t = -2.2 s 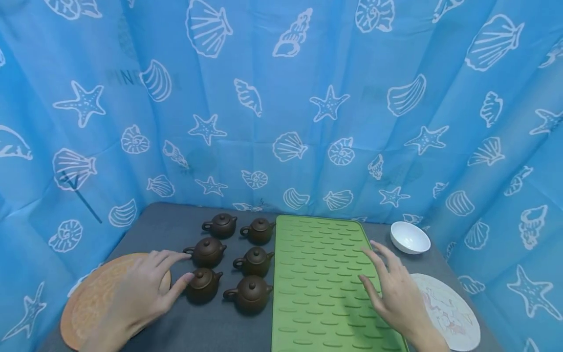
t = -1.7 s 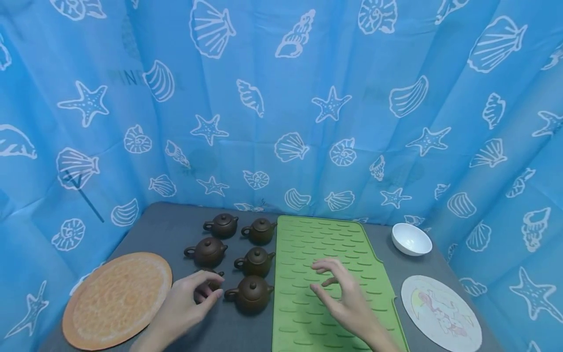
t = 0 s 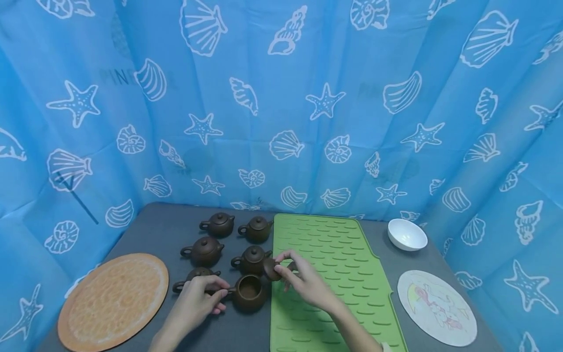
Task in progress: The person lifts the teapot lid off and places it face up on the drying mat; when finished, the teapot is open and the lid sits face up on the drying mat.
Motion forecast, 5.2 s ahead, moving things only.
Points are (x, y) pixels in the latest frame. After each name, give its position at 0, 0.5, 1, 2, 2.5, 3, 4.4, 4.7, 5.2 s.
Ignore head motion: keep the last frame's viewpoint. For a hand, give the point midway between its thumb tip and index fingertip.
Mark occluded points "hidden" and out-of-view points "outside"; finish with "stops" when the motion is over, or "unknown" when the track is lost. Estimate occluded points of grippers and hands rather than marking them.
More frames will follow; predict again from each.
brown clay teapot lid: (272, 269) (284, 265) (287, 267) (289, 278) stops
brown clay teapot lid: (254, 253) (254, 253) (254, 253) (254, 253) (254, 253) (254, 253) (254, 253) (264, 254) (293, 253)
left hand: (233, 291) (233, 292) (233, 291) (233, 291) (234, 277) (240, 258) stops
right hand: (279, 266) (291, 260) (292, 266) (291, 276) (292, 271) (277, 252) (260, 250) (271, 252) (300, 250)

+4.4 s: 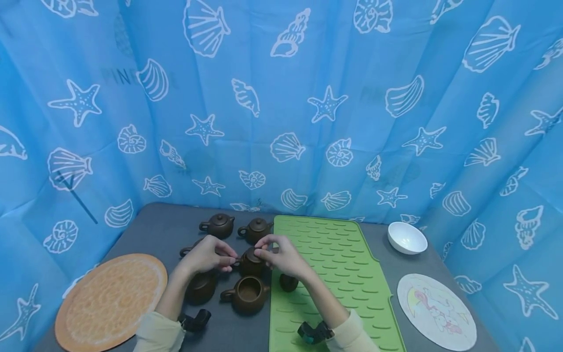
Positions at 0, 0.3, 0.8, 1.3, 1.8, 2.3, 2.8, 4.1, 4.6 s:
brown clay teapot lid: (254, 254) (265, 256) (293, 255) (314, 265) (316, 273) (315, 276) (313, 283) stops
left hand: (242, 260) (240, 260) (241, 260) (240, 260) (241, 260) (240, 260) (241, 260) (237, 243) (241, 228)
right hand: (260, 252) (271, 254) (301, 252) (319, 258) (318, 273) (319, 272) (320, 281) (305, 262) (280, 236)

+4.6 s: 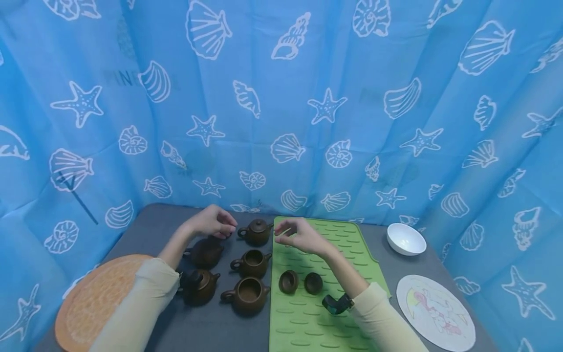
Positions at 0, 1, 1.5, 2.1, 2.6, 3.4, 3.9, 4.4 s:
brown clay teapot lid: (258, 226) (257, 225) (275, 226) (302, 237) (308, 244) (319, 249) (330, 261) (336, 281)
right hand: (280, 237) (262, 223) (282, 224) (311, 235) (316, 239) (322, 247) (335, 258) (342, 277)

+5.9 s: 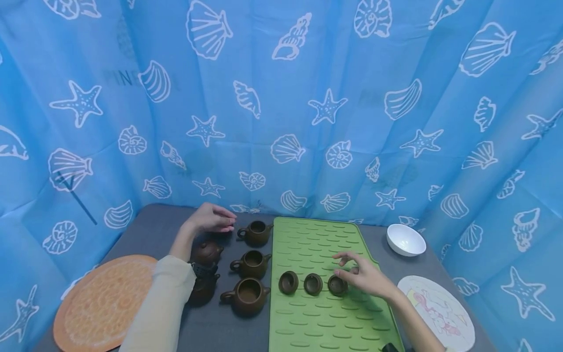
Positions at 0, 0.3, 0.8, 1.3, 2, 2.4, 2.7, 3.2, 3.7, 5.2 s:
brown clay teapot lid: hidden (220, 221) (220, 221) (220, 221) (217, 221) (218, 222) (219, 219) (247, 216) (286, 230) (285, 256)
left hand: (240, 219) (229, 212) (206, 213) (209, 224) stops
right hand: (339, 264) (323, 254) (276, 235) (237, 221) (224, 219) (224, 219) (225, 217) (253, 215) (292, 226) (292, 253)

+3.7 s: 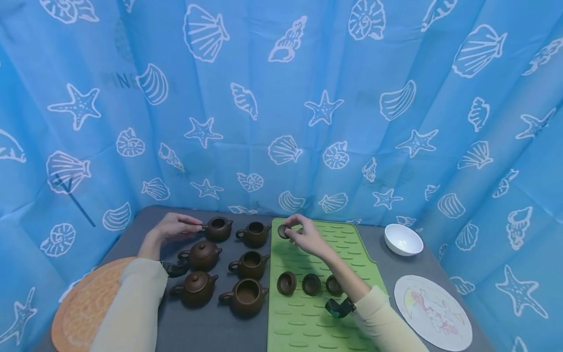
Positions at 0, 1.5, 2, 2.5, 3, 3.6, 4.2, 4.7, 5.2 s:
brown clay teapot lid: (284, 231) (283, 256) stops
brown clay teapot lid: (202, 248) (202, 248) (202, 248) (202, 248) (202, 248) (202, 248) (200, 249) (213, 245) (265, 243)
left hand: (206, 226) (206, 226) (204, 225) (198, 229) (189, 243) (188, 253) stops
right hand: (290, 227) (290, 254) (288, 255) (286, 242) (255, 245) (213, 243) (206, 246) (221, 241) (274, 241)

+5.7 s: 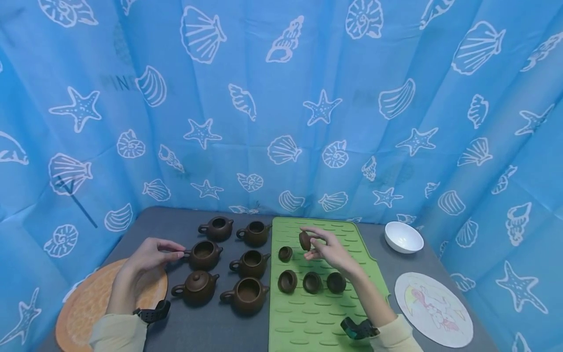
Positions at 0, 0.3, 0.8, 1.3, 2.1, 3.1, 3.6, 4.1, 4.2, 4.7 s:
brown clay teapot lid: (305, 241) (312, 242) (310, 252) stops
brown clay teapot lid: (196, 281) (196, 281) (196, 281) (196, 281) (196, 281) (196, 281) (196, 281) (195, 281) (195, 281) (212, 275)
left hand: (189, 253) (189, 253) (189, 253) (189, 253) (185, 255) (176, 281) (178, 288) stops
right hand: (311, 233) (312, 241) (316, 249) (313, 252) (314, 243) (253, 263) (205, 276) (199, 278) (198, 278) (220, 272)

